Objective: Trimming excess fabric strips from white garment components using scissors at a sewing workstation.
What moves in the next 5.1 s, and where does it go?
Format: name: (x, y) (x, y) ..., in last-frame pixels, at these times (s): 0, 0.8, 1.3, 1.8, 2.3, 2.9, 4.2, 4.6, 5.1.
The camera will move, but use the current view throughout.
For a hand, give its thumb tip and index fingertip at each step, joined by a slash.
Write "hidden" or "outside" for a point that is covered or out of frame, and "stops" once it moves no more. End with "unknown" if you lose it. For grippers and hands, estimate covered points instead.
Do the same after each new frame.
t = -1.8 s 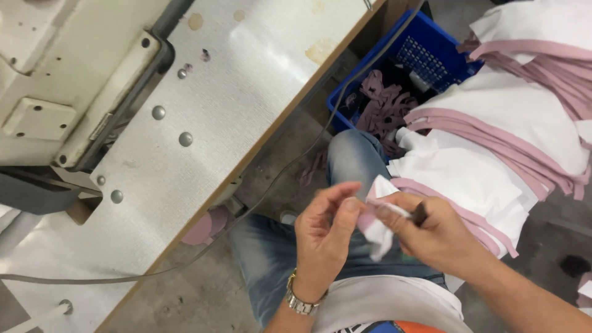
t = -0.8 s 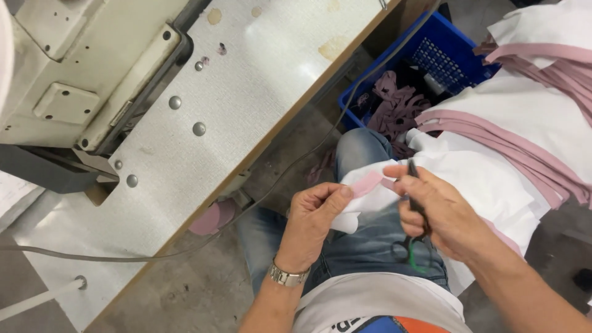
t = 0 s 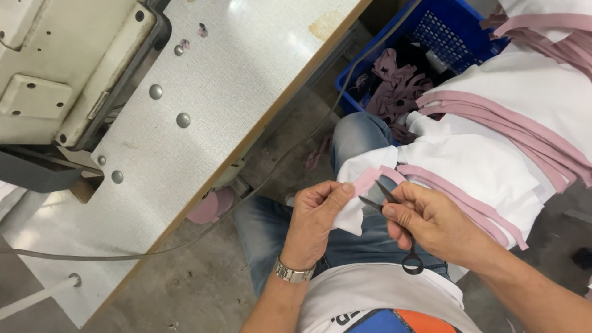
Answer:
black scissors with green-wrapped handle: (396, 220) (384, 227) (391, 235) (395, 229) (396, 225) (385, 238) (388, 248) (505, 166) (440, 185)
white garment piece with pink trim: (361, 185) (363, 220) (356, 204) (360, 201) (360, 200) (360, 208) (364, 209) (356, 220) (381, 190)
left hand: (350, 187)/(352, 203) (360, 246)/(348, 258) (345, 211)/(344, 234) (348, 211)/(335, 237) (355, 216)/(348, 237) (363, 237)/(344, 257) (365, 245)/(359, 254) (347, 257)/(346, 270) (362, 183)/(372, 176)
right hand: (386, 208)/(391, 220) (393, 220)/(396, 228) (390, 228)/(391, 236) (386, 225)/(392, 234) (384, 222)/(391, 232) (386, 231)/(394, 242) (375, 240)/(395, 251) (493, 152)/(498, 158) (397, 193)/(392, 190)

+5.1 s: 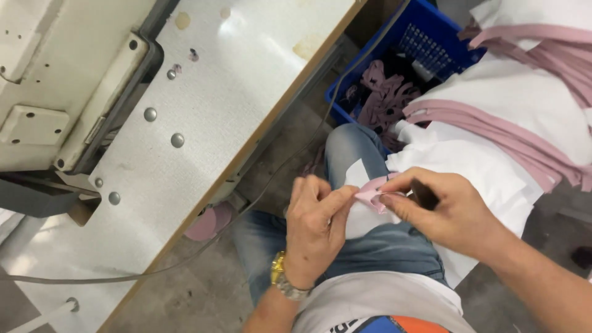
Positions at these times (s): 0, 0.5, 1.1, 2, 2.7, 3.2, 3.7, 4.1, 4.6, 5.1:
black scissors with green-wrapped handle: (424, 194) (423, 228) (407, 217) (447, 206) hidden hidden outside (493, 196) (430, 224) (425, 232)
white garment piece with pink trim: (368, 202) (376, 196) (353, 190) (354, 197) (331, 215) (317, 229) (286, 231) (239, 265) (236, 253) (249, 281)
left hand: (349, 196)/(359, 188) (367, 196)/(362, 179) (379, 214)/(361, 170) (364, 228)/(345, 191) (329, 254)/(330, 252) (301, 263)/(309, 252) (242, 271)/(241, 280) (215, 274)/(223, 273) (221, 281)/(231, 266) (236, 305)/(242, 293)
right hand: (384, 203)/(380, 200) (407, 227)/(386, 219) (388, 208)/(385, 199) (430, 181)/(439, 196) unknown

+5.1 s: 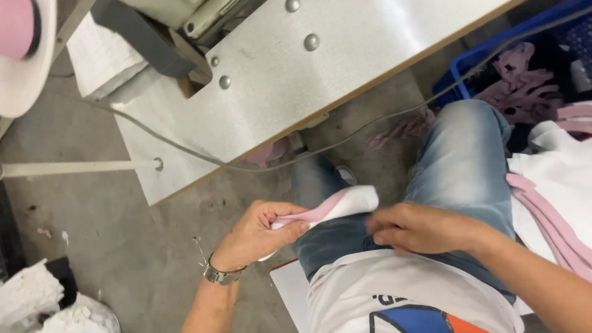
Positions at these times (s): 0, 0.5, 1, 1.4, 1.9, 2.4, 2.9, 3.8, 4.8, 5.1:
black scissors with green-wrapped handle: (532, 253) (539, 262) (545, 273) stops
white garment piece with pink trim: (326, 209) (316, 206) (318, 215) (330, 209) (342, 211) (374, 150) (461, 155) (505, 160) (500, 159) (496, 158)
left hand: (307, 224)/(314, 216) (305, 228)/(306, 233) (304, 232)/(309, 226) (308, 232)/(308, 238) (326, 217)/(328, 217) (402, 201)/(403, 187) (437, 185)/(443, 183) (455, 184)/(462, 178) (450, 188)/(459, 183) (448, 187)/(454, 186)
right hand: (377, 234)/(378, 229) (448, 173)/(446, 187) unknown

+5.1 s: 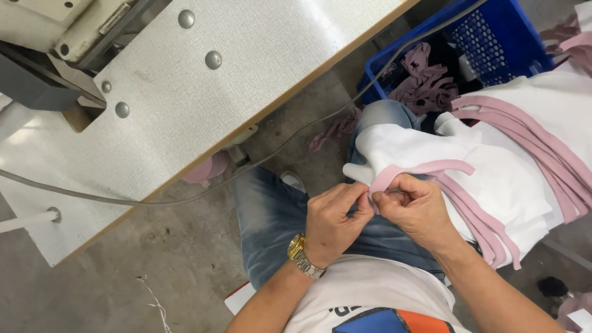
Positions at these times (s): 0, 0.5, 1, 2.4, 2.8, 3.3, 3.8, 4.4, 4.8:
white garment piece with pink trim: (400, 159) (400, 158) (398, 160) (394, 160) (393, 161) (397, 167) (400, 167) (394, 174) (398, 178)
left hand: (364, 192)/(369, 191) (358, 190)/(361, 185) (348, 183)/(353, 182) (336, 185)/(333, 189) (344, 205)/(349, 210) (236, 163)/(247, 168) (379, 228)/(371, 189) (344, 201)/(328, 200) (382, 242)/(376, 238)
right hand: (374, 196)/(381, 196) (377, 190)/(377, 189) (375, 192)/(379, 192) (375, 195)/(385, 199) (376, 204)/(383, 204) (389, 215)/(392, 212) (381, 217)/(384, 215) (475, 239)/(493, 262) (428, 222)/(392, 230)

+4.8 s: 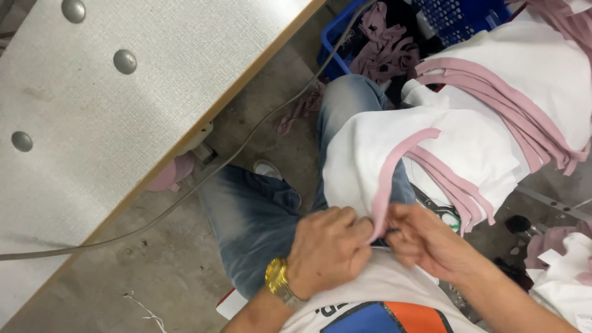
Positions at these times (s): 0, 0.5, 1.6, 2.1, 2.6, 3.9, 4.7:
white garment piece with pink trim: (370, 166) (367, 164) hidden hidden (352, 169) (368, 180) (392, 157)
left hand: (362, 240)/(356, 236) (268, 236)/(277, 245) (331, 166)/(339, 165) unknown
right hand: (407, 209)/(371, 221) (385, 210)/(366, 204) unknown

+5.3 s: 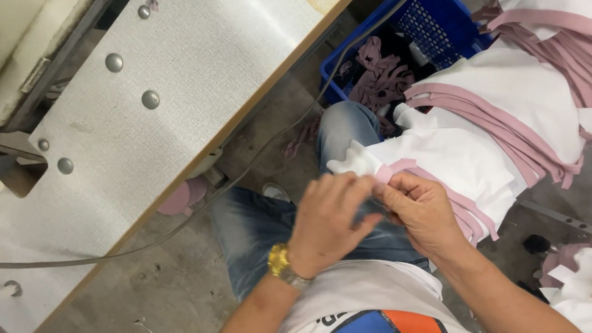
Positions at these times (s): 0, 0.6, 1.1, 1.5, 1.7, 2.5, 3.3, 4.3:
white garment piece with pink trim: (368, 164) (367, 182) (368, 183) (369, 183) (370, 182) (372, 186) (373, 181) (339, 188)
left hand: (376, 208)/(373, 179) (339, 211)/(333, 225) (340, 212)/(337, 228) (341, 208)/(331, 222) (343, 211)/(346, 223) (359, 237)/(364, 238) (372, 230)/(374, 203) (326, 217)/(336, 198)
right hand: (376, 185)/(381, 199) (458, 235)/(444, 226) (531, 228)/(546, 252) (552, 228)/(540, 210) (500, 215)/(505, 230) (380, 234)/(383, 240) (386, 213)/(374, 217) (479, 227)/(451, 223)

